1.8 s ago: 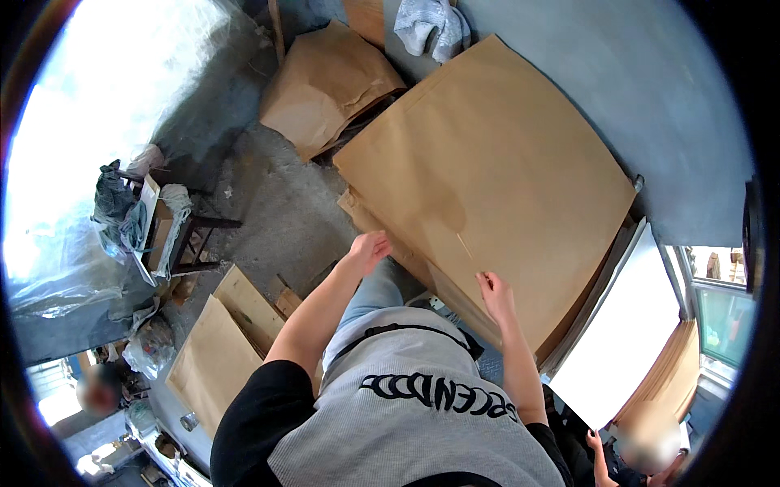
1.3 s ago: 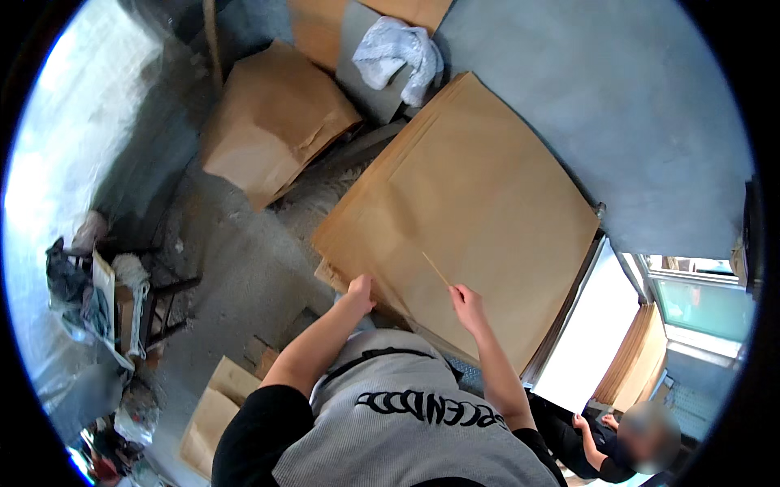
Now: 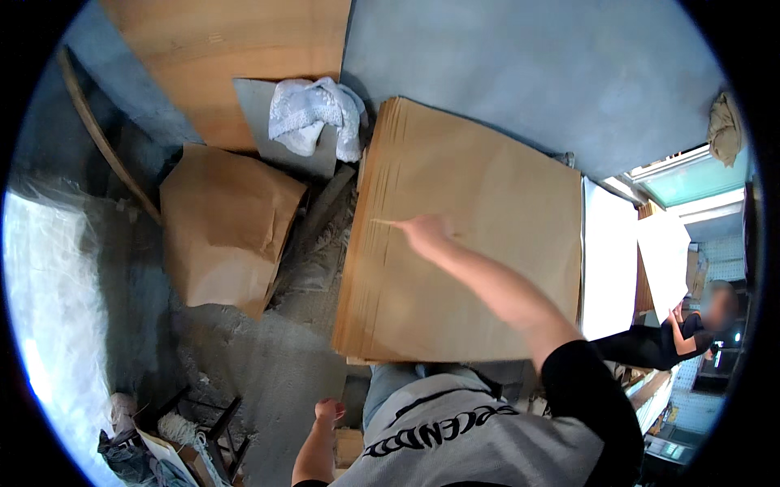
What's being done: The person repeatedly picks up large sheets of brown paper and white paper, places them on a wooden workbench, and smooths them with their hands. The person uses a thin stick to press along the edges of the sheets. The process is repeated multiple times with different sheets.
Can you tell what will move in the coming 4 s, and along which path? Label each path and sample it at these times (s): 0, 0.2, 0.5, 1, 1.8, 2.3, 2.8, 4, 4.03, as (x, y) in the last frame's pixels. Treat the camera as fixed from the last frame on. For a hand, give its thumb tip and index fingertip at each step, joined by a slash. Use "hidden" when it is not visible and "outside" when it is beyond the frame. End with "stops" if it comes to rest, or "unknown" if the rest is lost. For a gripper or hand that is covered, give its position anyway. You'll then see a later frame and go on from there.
thin wooden stick: (417, 228) (423, 238) (419, 229) (428, 234) (464, 245) (436, 245) (427, 244) (476, 256) (476, 254)
left hand: (335, 399)/(336, 398) (336, 395)/(337, 394) (334, 395)/(335, 395) (333, 399)/(335, 401) (329, 402)/(332, 402) (325, 389)/(327, 389) (332, 396)/(335, 397) (319, 396)/(320, 396) (317, 397)/(319, 397)
right hand: (415, 231)/(400, 230) (428, 239)/(413, 235) (414, 233)/(402, 231) (427, 236)/(408, 231) (452, 245)/(448, 244) (424, 244)/(421, 246) (415, 246)/(415, 246) (460, 251)/(454, 247) (463, 249)/(457, 244)

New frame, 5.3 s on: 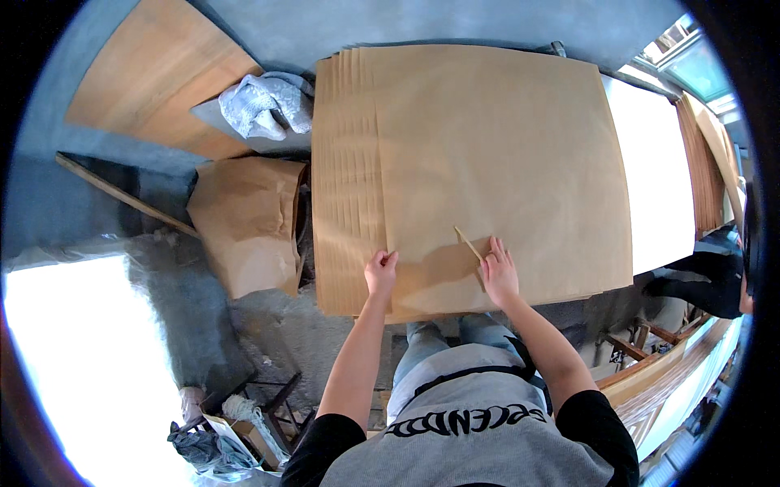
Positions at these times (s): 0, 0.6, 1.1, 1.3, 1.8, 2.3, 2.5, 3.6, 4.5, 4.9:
thin wooden stick: (479, 256) (481, 255) (483, 239) (457, 227) (471, 235) (539, 297) (519, 311) (561, 288) (559, 286) (563, 313)
bunch of large brown paper sheets: (487, 170) (480, 169) (480, 170) (482, 171) (476, 187) (483, 201) (486, 206) (478, 173) (472, 199) (465, 209)
left hand: (396, 254)/(391, 260) (388, 241)/(374, 236) (398, 246)/(389, 251) (398, 246)/(391, 251) (362, 240)/(361, 239) (388, 316)/(405, 303) (449, 309)/(456, 305) (416, 296)/(418, 297) (419, 286)/(420, 291) (426, 310)/(431, 314)
right hand: (485, 261)/(490, 262) (486, 261)/(490, 259) (488, 245)/(491, 244) (459, 229)/(460, 225) (466, 234)/(458, 226) (528, 309)/(530, 311) (507, 322)/(504, 322) (554, 269)/(553, 283) (557, 273)/(555, 280) (562, 295)/(560, 302)

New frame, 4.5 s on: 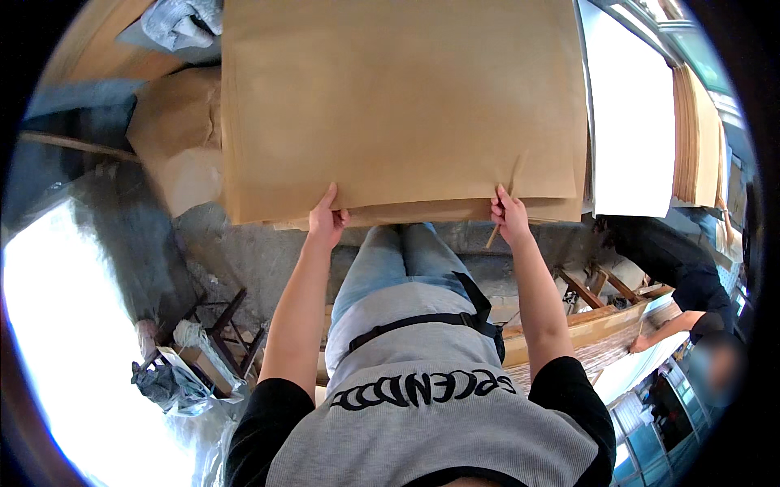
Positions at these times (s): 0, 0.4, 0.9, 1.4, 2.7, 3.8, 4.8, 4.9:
thin wooden stick: (505, 205) (507, 237) (504, 230) (540, 240) (589, 216) (653, 203) (310, 202) (323, 208)
bunch of large brown paper sheets: (402, 91) (394, 102) (407, 119) (422, 97) (425, 92) (431, 89) (393, 95) (392, 102)
large white paper sheet: (631, 119) (631, 119) (631, 119) (631, 119) (632, 137) (674, 140) (410, 73) (413, 83)
left hand: (334, 187)/(338, 192) (343, 214)/(350, 219) (340, 215)/(345, 222) (332, 212)/(335, 216) (331, 218)/(334, 224) (336, 214)/(339, 217) (352, 214)/(360, 211) (355, 212)/(359, 212)
right hand: (503, 189)/(500, 197) (507, 215)/(504, 223) (502, 214)/(500, 226) (535, 239)/(529, 245) (583, 218)/(581, 215) (661, 193)/(654, 193) (301, 209)/(299, 211) (323, 214)/(322, 218)

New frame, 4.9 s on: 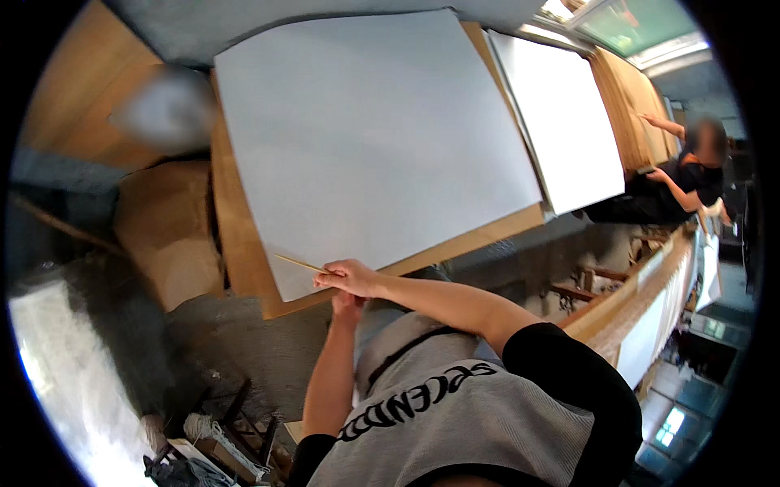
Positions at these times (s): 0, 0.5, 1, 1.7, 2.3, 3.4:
thin wooden stick: (322, 270) (534, 235) (524, 208) (543, 222) (545, 229) (519, 240)
bunch of large brown paper sheets: (360, 170) (374, 182) (370, 176) (375, 177) (380, 181) (396, 170)
large white paper sheet: (378, 146) (389, 165) (384, 163) (387, 164) (390, 170) (404, 164)
left hand: (347, 275)/(351, 274) (342, 278)/(346, 284) (333, 285)/(338, 291) (296, 296)/(304, 301) (295, 300)/(299, 302) (290, 296)/(300, 301)
right hand: (324, 275)/(322, 280) (526, 219)/(522, 220) (513, 199)/(514, 204) (534, 213)/(533, 218) (533, 220)/(531, 223) (511, 232)/(507, 239)

